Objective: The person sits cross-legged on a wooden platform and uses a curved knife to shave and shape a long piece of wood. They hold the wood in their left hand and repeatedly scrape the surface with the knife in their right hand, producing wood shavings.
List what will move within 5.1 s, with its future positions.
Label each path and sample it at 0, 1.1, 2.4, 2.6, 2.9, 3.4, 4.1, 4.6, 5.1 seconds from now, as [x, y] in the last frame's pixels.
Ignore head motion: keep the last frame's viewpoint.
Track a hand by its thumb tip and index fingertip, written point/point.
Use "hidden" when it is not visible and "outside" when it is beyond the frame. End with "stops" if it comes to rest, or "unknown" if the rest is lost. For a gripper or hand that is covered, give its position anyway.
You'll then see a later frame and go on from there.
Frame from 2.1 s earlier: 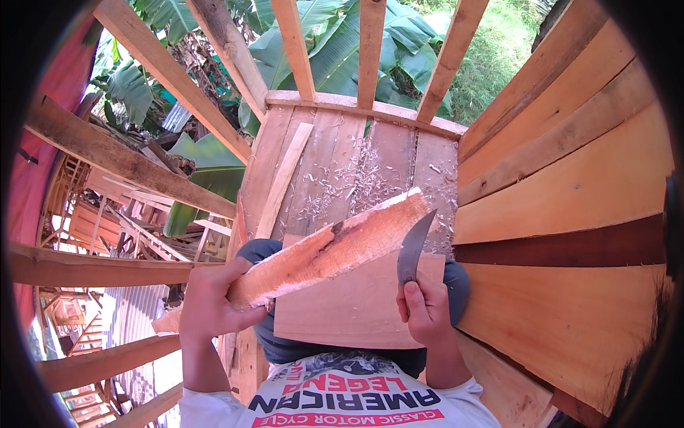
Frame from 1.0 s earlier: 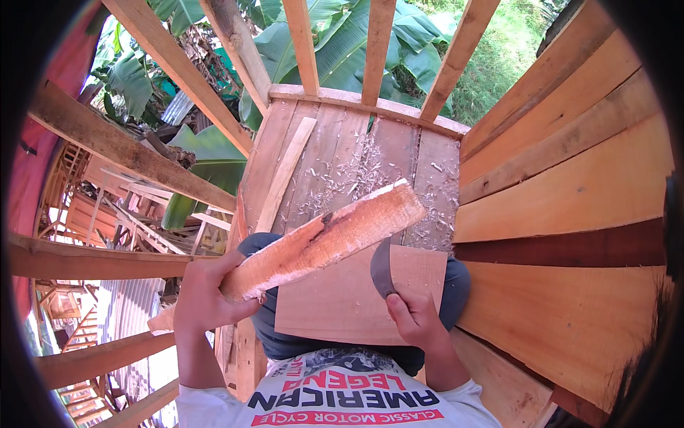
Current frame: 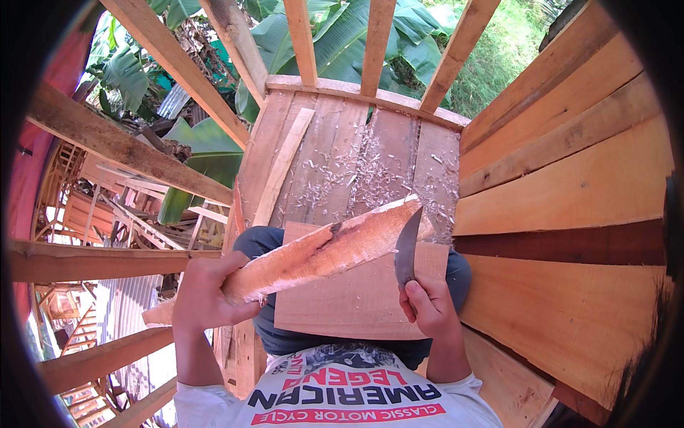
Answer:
curved knife: [405, 262] [442, 254] [412, 269] [441, 261] [421, 261] [418, 270] [405, 277] stops
left hand: [255, 302]/[245, 275] [260, 300]/[250, 269] [264, 300]/[253, 272] [267, 301]/[256, 272] [267, 300]/[257, 271] [270, 299]/[259, 271] [264, 299]/[253, 271] stops
right hand: [406, 284]/[404, 303] [419, 275]/[414, 294] [418, 287]/[416, 299] [420, 283]/[419, 294] [420, 276]/[412, 297] [420, 282]/[414, 298] [409, 291]/[406, 313] [413, 282]/[409, 300] [417, 283]/[411, 301]

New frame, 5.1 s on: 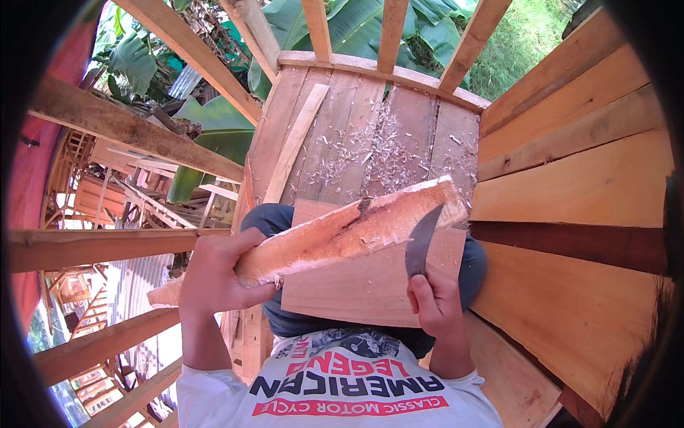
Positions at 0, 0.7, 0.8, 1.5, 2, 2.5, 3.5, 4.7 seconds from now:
long rough piece of wood with a dark split: [315, 242] [315, 237] [321, 238] [358, 189] [420, 191] [440, 175] [352, 222] [353, 241]
curved knife: [417, 258] [458, 246] [381, 276] [440, 240] [447, 232] [457, 219] [396, 224] [359, 253]
left hand: [264, 281]/[256, 251] [271, 281]/[260, 249] [277, 280]/[266, 247] [346, 282]/[338, 216] [382, 282]/[384, 200] [339, 315]/[360, 287] [319, 314]/[310, 322] [315, 333]/[313, 344]
right hand: [431, 269]/[424, 289] [429, 267]/[425, 282] [405, 280]/[406, 291] [413, 267]/[421, 266] [402, 249]/[425, 249] [408, 233]/[431, 239] [403, 239]/[402, 242] [362, 262]/[388, 267]

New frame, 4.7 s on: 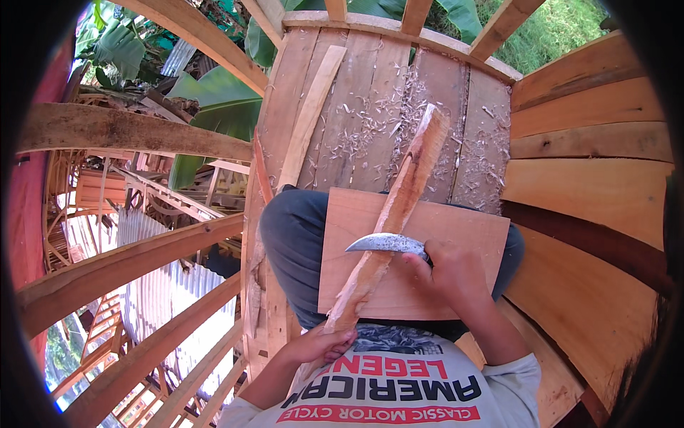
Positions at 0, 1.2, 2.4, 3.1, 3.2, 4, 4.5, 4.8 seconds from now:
long rough piece of wood with a dark split: [389, 227] [393, 233] [396, 232] [397, 235] [397, 233] [396, 236] [399, 232] [405, 236]
curved knife: [402, 245] [473, 189] [415, 263] [501, 188] [461, 221] [506, 189] [427, 248] [484, 217]
right hand: [408, 257]/[431, 258] [470, 210]/[483, 228] [422, 273]/[440, 275] [493, 207]/[498, 224] [466, 237]/[479, 245] [497, 207]/[505, 226] [436, 256]/[459, 263] [481, 232]/[490, 249]

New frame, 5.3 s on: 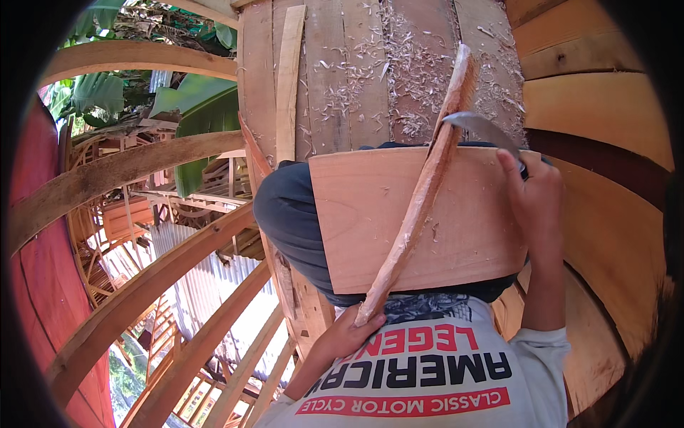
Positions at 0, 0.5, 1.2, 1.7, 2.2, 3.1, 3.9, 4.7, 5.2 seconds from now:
long rough piece of wood with a dark split: [426, 190] [436, 216] [399, 194] [407, 192] [409, 189] [409, 191] [411, 189] [408, 194] [491, 137]
curved knife: [495, 134] [493, 206] [435, 236] [441, 215] [444, 206] [436, 218] [439, 211] [487, 218] [481, 204]
left hand: [384, 316]/[383, 317] [374, 331]/[346, 308] [372, 329]/[358, 300] [372, 328]/[364, 297] [375, 327]/[367, 294] [375, 328]/[369, 295] [375, 328]/[369, 295] [370, 328]/[351, 304] [403, 290]/[371, 272]
right hand: [502, 159]/[521, 174] [493, 219]/[509, 234] [438, 252]/[470, 249] [442, 229]/[485, 221] [442, 220]/[489, 212] [436, 234]/[474, 228] [447, 204]/[487, 198] [485, 236]/[502, 239] [450, 224]/[455, 184]

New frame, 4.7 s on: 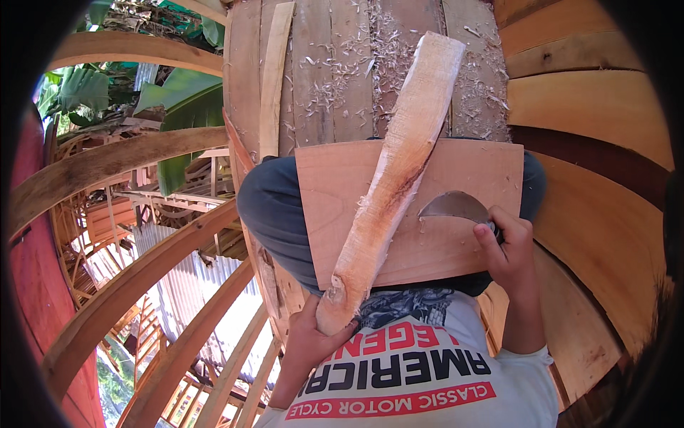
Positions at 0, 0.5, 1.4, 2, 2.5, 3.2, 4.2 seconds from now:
long rough piece of wood with a dark split: [392, 187] [476, 128] [543, 96] [548, 153] [509, 109] [518, 154] [550, 117]
curved knife: [472, 209] [467, 193] [503, 200] [596, 130] [489, 211] [595, 116] [570, 154]
left hand: [357, 323]/[337, 299] [390, 281]/[357, 264] [444, 290]/[435, 286] [428, 314]/[422, 307] [426, 293]/[421, 283] [416, 306]/[407, 299] [455, 261]/[414, 200]
right hand: [470, 227]/[487, 229] [437, 213]/[441, 174] [502, 223]/[506, 215] [584, 142]/[568, 167] [475, 237]/[503, 217] [568, 119]/[564, 148] [519, 159]/[526, 143]

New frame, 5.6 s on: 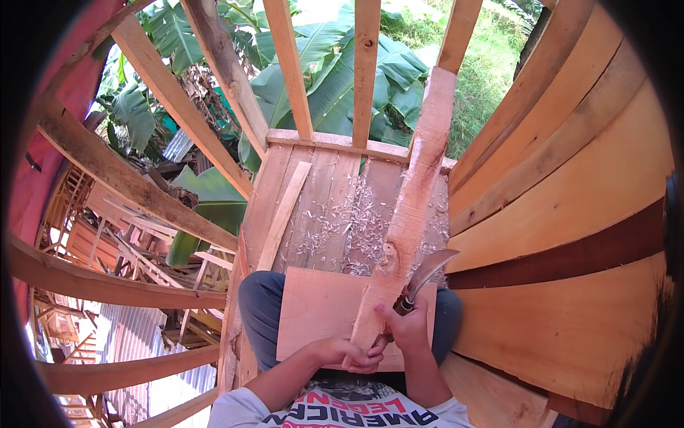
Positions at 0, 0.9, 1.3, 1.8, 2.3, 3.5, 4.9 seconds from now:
long rough piece of wood with a dark split: [408, 219] [385, 201] [350, 197] [421, 215] [402, 220] [413, 272] [400, 278]
curved knife: [415, 286] [386, 298] [416, 284] [438, 245] [481, 216] [444, 276] [403, 303]
left hand: [365, 360]/[373, 355] [368, 314]/[375, 293] [326, 309]/[327, 289] [334, 332]/[333, 316] [333, 338]/[326, 317] [329, 359]/[346, 331] [330, 372]/[328, 364]
right hand: [377, 302]/[383, 287] [354, 321]/[355, 305] [417, 290]/[401, 310] [429, 254]/[447, 261] [473, 225]/[490, 248] [408, 283]/[412, 276] [396, 307]/[416, 312]

